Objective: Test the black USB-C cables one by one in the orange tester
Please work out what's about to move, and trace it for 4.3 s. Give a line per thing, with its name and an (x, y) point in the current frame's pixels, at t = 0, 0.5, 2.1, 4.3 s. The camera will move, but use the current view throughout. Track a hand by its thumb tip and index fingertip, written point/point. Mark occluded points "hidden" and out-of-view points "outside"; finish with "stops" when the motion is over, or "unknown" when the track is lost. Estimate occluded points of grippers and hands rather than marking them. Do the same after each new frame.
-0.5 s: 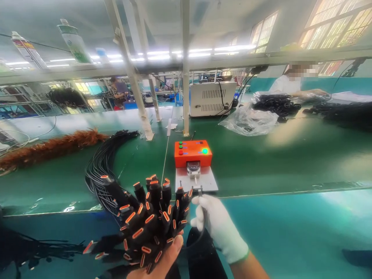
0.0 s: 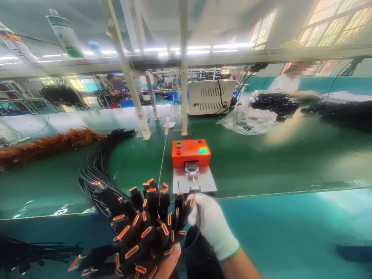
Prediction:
bundle of black USB-C cables: hidden (148, 214) (157, 209) hidden
black USB-C cable: (196, 194) (201, 210) hidden hidden
right hand: (197, 194)/(192, 203) (205, 206)/(208, 219) (191, 193)/(187, 205) (196, 202)/(196, 211)

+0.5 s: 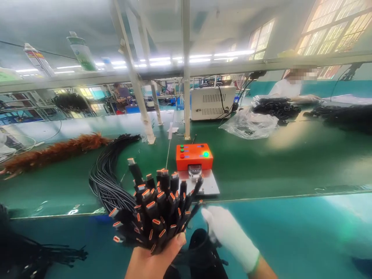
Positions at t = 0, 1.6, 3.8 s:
bundle of black USB-C cables: (156, 211) (164, 207) hidden
left hand: (183, 227)/(175, 208) (189, 219)/(179, 199) unknown
right hand: (208, 207)/(211, 220) (194, 194)/(191, 206) (199, 203)/(199, 212)

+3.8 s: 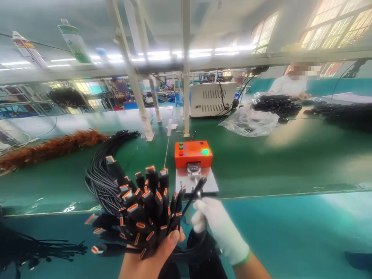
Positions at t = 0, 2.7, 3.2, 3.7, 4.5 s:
bundle of black USB-C cables: hidden hidden hidden (149, 214) (168, 203)
black USB-C cable: hidden (201, 200) (198, 194) (197, 193) (223, 220)
right hand: (198, 201)/(198, 210) (197, 200)/(202, 211) (194, 194)/(197, 202) (195, 197)/(196, 206) (201, 216)/(193, 198)

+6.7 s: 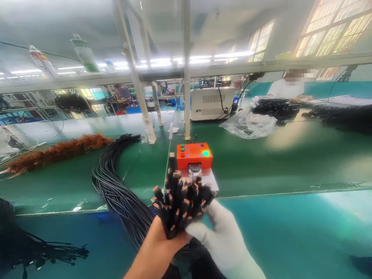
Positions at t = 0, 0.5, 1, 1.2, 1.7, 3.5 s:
bundle of black USB-C cables: (177, 205) (145, 207) (151, 212) (153, 213) (157, 205) (156, 210)
left hand: (195, 225)/(191, 206) (176, 217)/(178, 220) (181, 219)/(180, 226) (183, 218)/(184, 228) (183, 217)/(181, 214) (180, 219)/(179, 217)
right hand: (189, 223)/(185, 203) (202, 197)/(196, 205) (198, 193)/(195, 202) (196, 192)/(194, 200) (199, 199)/(198, 211) (199, 198)/(200, 205)

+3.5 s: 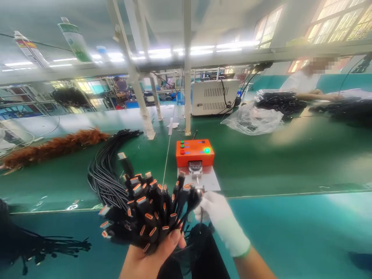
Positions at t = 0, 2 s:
right hand: (198, 199)/(200, 206) (207, 204)/(212, 217)

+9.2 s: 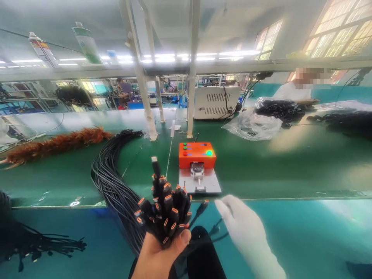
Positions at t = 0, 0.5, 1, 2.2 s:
bundle of black USB-C cables: (164, 212) (162, 221) (160, 232) (174, 209)
black USB-C cable: (202, 207) (203, 194) (201, 193) hidden
right hand: (215, 203)/(216, 209) (202, 199)/(200, 207) (199, 195)/(196, 200) (193, 213)/(192, 212)

